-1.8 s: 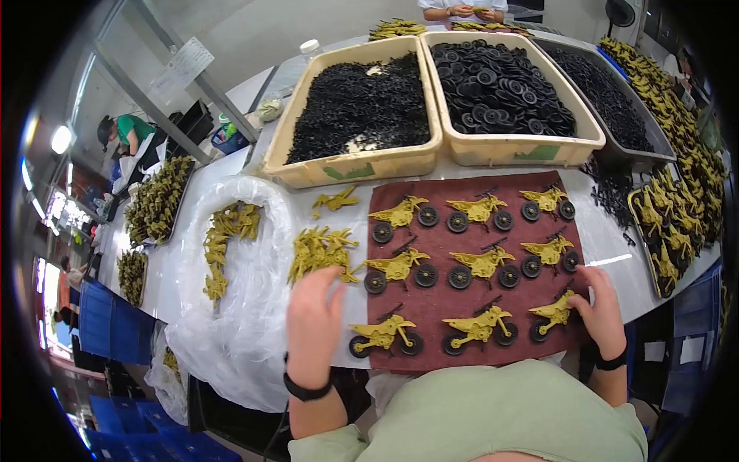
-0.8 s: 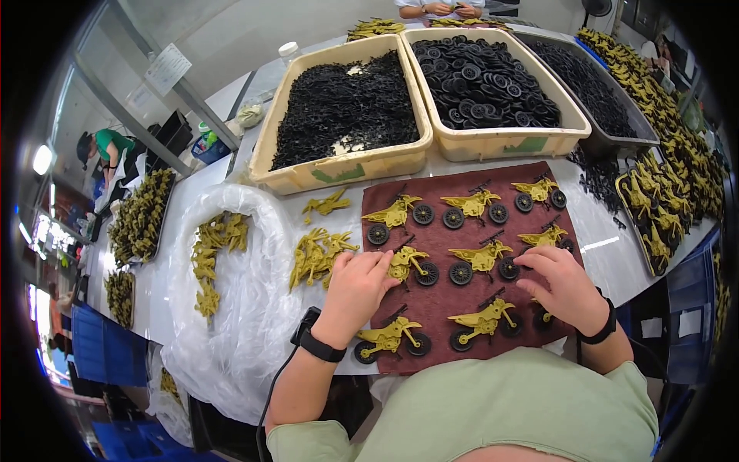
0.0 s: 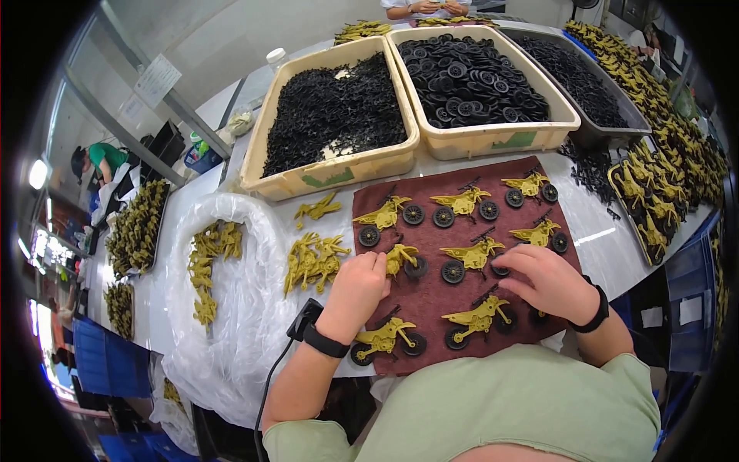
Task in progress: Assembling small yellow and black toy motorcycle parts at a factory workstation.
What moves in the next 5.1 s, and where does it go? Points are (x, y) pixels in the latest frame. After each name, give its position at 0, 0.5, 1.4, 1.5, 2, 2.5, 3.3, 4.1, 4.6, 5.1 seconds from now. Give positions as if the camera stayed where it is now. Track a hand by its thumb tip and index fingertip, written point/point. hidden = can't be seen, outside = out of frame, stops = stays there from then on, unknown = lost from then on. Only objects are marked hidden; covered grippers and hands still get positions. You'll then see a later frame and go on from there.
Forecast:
yellow and black toy motorcycle: (402, 261) (427, 275) (396, 260) (397, 261) (397, 262) (407, 277) (396, 277) stops
yellow motorcycle body half: (396, 259) (434, 275) (390, 257) (390, 258) (391, 259) (402, 273) (388, 301) (394, 301) (400, 304) (393, 302)
left hand: (385, 284)/(385, 258) (420, 305)/(421, 278) (386, 280)/(379, 255) (385, 279)/(379, 254) (384, 282)/(383, 258) (390, 292)/(398, 265) (376, 312)/(392, 281) stops
right hand: (504, 286)/(500, 263) (440, 287)/(425, 256) (461, 270)/(449, 238) (464, 271)/(454, 242) (469, 284)/(460, 260) (440, 249)/(434, 241) (409, 245)/(410, 232) (413, 253)/(409, 249) stops

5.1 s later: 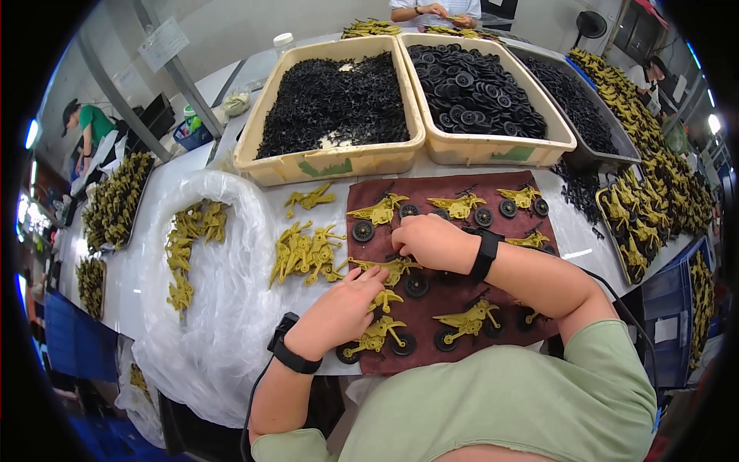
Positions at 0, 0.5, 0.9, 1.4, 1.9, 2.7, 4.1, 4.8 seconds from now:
yellow and black toy motorcycle: (395, 274) (397, 273) (397, 275) (398, 273) (420, 280) (419, 269) (420, 324) (424, 336)
yellow motorcycle body half: (383, 299) (390, 270) (392, 272) (393, 270) (419, 284) (415, 266) (420, 327) (421, 337)
left hand: (368, 311)/(385, 276) (378, 292)/(383, 249) (379, 293)/(387, 264) (379, 291)/(389, 264) (403, 303)/(407, 281) (403, 292)/(403, 274) (417, 340)/(401, 310) (434, 355)/(412, 303)
right hand: (407, 252)/(402, 247) (454, 246)/(452, 235) (486, 256)/(485, 248) (486, 262)/(485, 253) (434, 287)/(422, 260) (436, 276)/(421, 250) (445, 333)/(435, 295) (443, 341)/(440, 314)

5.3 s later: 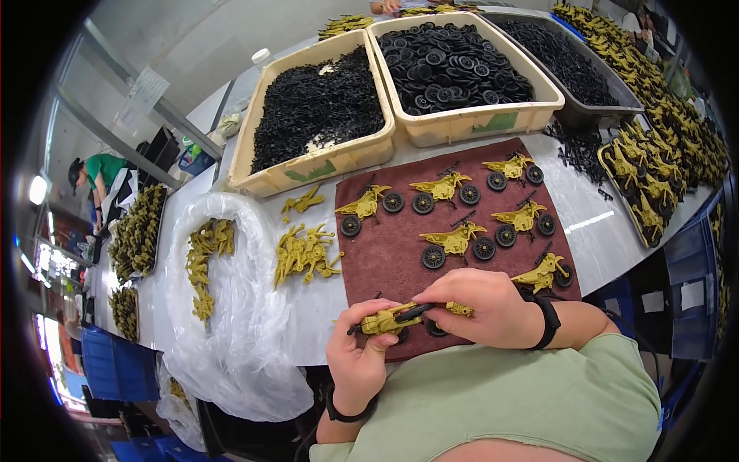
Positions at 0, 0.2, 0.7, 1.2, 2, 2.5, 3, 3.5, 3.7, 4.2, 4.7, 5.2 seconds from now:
yellow and black toy motorcycle: (393, 320) (394, 320) (392, 318) (395, 311) (410, 307) (402, 316) (412, 308) (418, 307) (420, 308) (414, 302) (432, 307) (420, 296)
yellow motorcycle body half: (388, 323) (390, 324) (389, 322) (392, 314) (407, 309) (402, 318) (410, 308) (415, 307) (418, 309) (412, 302) (431, 311) (419, 299)
left hand: (397, 331)/(381, 305) (400, 332)/(384, 307) (397, 330)/(382, 306) (397, 318)/(380, 297) (406, 319)/(401, 297) (376, 307)/(391, 284) (422, 315)/(403, 289) (427, 311)/(401, 288) (428, 314)/(406, 290) (424, 308)/(397, 282) (428, 328)/(411, 300) (412, 315)/(399, 294)
right hand: (431, 318)/(419, 299) (434, 318)/(422, 300) (430, 315)/(416, 300) (430, 317)/(416, 296) (416, 317)/(417, 294) (435, 338)/(428, 304) (451, 315)/(436, 309) (451, 317)/(442, 314) (450, 311)/(445, 311) (446, 311)/(440, 303) (444, 313)/(438, 282) (433, 311)/(425, 279)

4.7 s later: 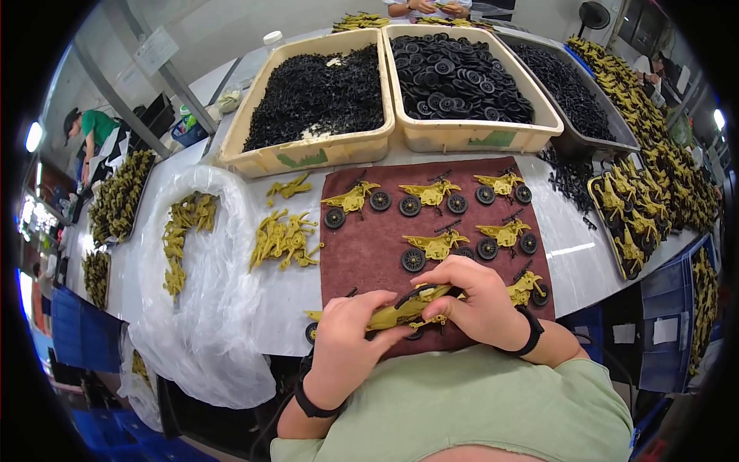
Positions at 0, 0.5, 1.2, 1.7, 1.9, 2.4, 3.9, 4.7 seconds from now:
yellow and black toy motorcycle: (408, 308) (397, 297) (346, 257) stops
yellow and black toy motorcycle: (438, 247) (438, 247) (438, 247) (438, 247) (438, 247) (438, 247) (447, 247) (481, 282)
yellow motorcycle body half: (406, 312) (396, 299) (343, 256) stops
yellow motorcycle body half: hidden hidden hidden hidden hidden (282, 211) (444, 244) (487, 286)
left hand: (401, 329)/(388, 298) (387, 314)/(376, 291) (276, 254)/(264, 246) (262, 247)/(250, 239) (306, 245)/(289, 234) (299, 219)/(279, 201) (426, 264)/(436, 242) (466, 306)/(477, 282)
right hand: (420, 315)/(417, 284) (409, 313)/(405, 279) (457, 279)/(460, 237) (466, 280)/(465, 245) (465, 281)/(462, 252) (489, 272)/(488, 246) (540, 247)/(539, 228) (482, 301)/(481, 259)

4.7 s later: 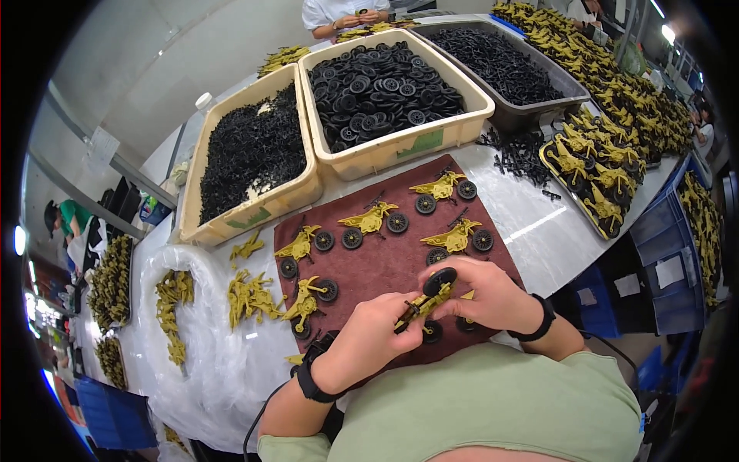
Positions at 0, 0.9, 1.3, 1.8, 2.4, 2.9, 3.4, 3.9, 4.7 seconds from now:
yellow and black toy motorcycle: (425, 303) (425, 293) (432, 289) (433, 301) (400, 300) (396, 312) (387, 284) (363, 279) (363, 279)
yellow motorcycle body half: (431, 305) (423, 289) (430, 285) (435, 304) (397, 294) (392, 316) (384, 285) (360, 278) (360, 278)
left hand: (420, 327)/(426, 300) (417, 323)/(407, 295) (416, 325)/(408, 295) (422, 326)/(410, 300) (383, 323)/(393, 307) (388, 330)/(364, 288) (364, 297)/(358, 283) (286, 290)/(287, 283) (268, 268)/(261, 249)
right hand: (435, 318)/(423, 278) (436, 319)/(444, 284) (428, 316)/(433, 314) (425, 323)/(447, 279) (427, 296)/(418, 262) (428, 311)/(415, 286) (426, 296)/(420, 262) (470, 268)/(465, 240) (470, 266)/(463, 248)

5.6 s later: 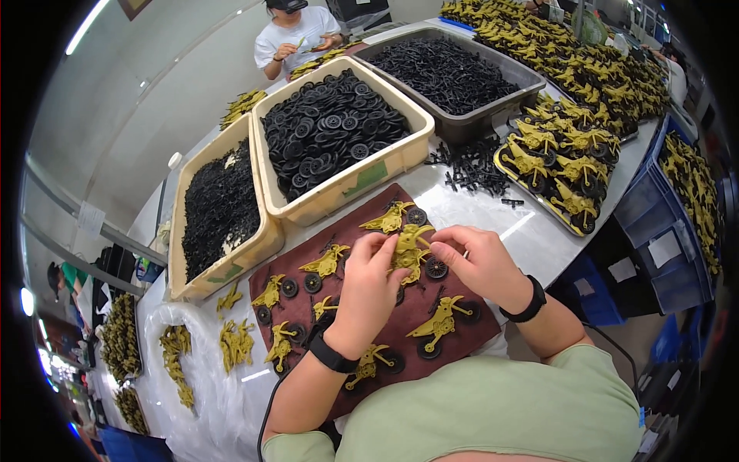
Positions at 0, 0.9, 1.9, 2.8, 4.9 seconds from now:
yellow and black toy motorcycle: (413, 264) (419, 266) (443, 302) (434, 303) (422, 271)
yellow motorcycle body half: (410, 243) (414, 264) (446, 306) (434, 300) (419, 270)
left hand: (406, 272)/(397, 236) (411, 287)/(402, 264) (437, 323)/(435, 306) (420, 329)/(419, 303) (237, 339)/(226, 334)
right hand: (436, 247)/(437, 244) (481, 270)/(490, 259) (451, 312)/(438, 278) (440, 335)/(446, 304) (431, 257)/(427, 216)

